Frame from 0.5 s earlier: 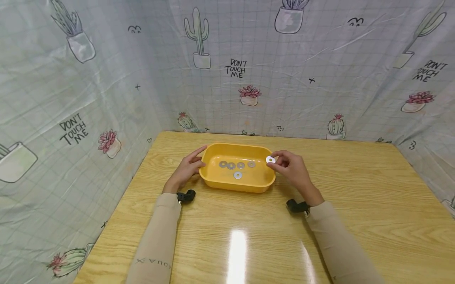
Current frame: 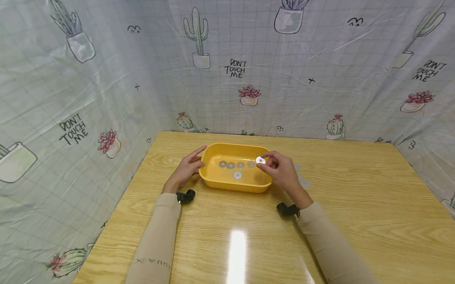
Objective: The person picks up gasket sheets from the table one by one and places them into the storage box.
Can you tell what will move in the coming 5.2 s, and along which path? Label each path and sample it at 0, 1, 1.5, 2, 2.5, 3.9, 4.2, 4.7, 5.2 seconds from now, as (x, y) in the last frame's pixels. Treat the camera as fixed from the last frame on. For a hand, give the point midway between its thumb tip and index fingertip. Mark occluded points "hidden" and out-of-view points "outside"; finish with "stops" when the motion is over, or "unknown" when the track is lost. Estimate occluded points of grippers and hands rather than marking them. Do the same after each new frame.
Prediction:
silver metal washer: (260, 161) (247, 158) (246, 162) (245, 167) (245, 173) stops
right hand: (258, 162) (244, 159) (243, 162) (243, 168) (243, 169) (291, 149) (298, 156) (296, 166) (296, 169)

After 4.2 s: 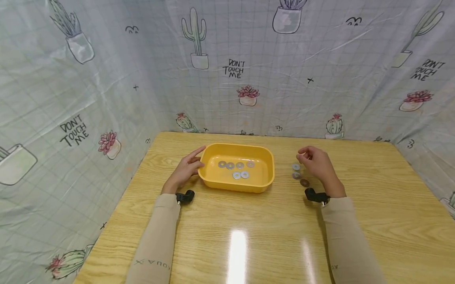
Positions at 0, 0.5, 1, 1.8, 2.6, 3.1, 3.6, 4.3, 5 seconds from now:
silver metal washer: (296, 166) (296, 166) (295, 166) (294, 166) (294, 164) (293, 162) (291, 157) (284, 152) (270, 153)
right hand: (297, 155) (295, 165) (295, 168) (295, 167) (293, 164) (293, 161) (291, 156) (284, 151) (271, 152)

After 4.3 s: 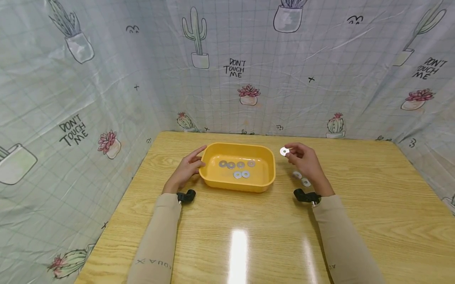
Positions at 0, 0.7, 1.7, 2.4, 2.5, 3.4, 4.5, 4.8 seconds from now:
silver metal washer: (284, 151) (271, 153) (257, 162) (254, 170) (254, 171) (255, 177) stops
right hand: (285, 151) (271, 152) (257, 161) (253, 168) (253, 169) (252, 171) (299, 164) (296, 174)

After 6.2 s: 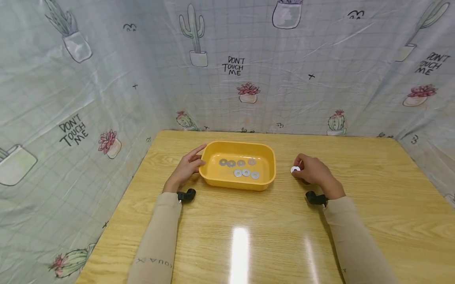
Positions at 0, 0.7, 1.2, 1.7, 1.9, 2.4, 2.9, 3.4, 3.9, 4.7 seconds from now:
silver metal washer: (295, 170) (293, 167) (291, 167) (290, 167) (290, 165) (289, 160) (289, 155) (286, 153) (279, 153) (261, 150)
right hand: (293, 171) (291, 167) (289, 167) (288, 165) (289, 163) (289, 158) (288, 155) (286, 153) (278, 152) (259, 150)

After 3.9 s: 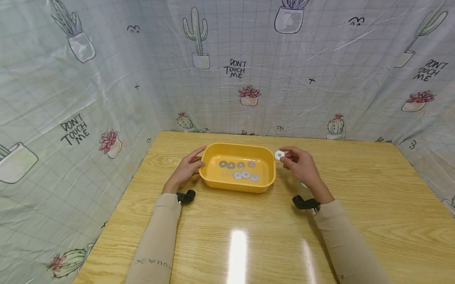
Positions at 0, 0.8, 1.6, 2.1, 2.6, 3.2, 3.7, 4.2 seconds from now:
silver metal washer: (279, 155) (262, 152) (225, 160) (217, 171) (215, 178) stops
right hand: (279, 154) (260, 152) (223, 158) (215, 170) (218, 165) (281, 150) (308, 171) (303, 182)

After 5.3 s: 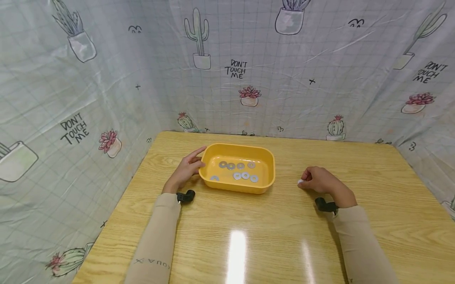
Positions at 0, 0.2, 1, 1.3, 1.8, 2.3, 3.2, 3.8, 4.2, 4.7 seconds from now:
silver metal washer: (301, 182) (301, 181) (298, 178) (298, 177) (297, 174) (294, 170) (289, 164) (272, 161) (252, 160) (230, 162)
right hand: (300, 184) (299, 184) (296, 178) (295, 176) (297, 173) (296, 169) (291, 163) (273, 159) (254, 158) (230, 161)

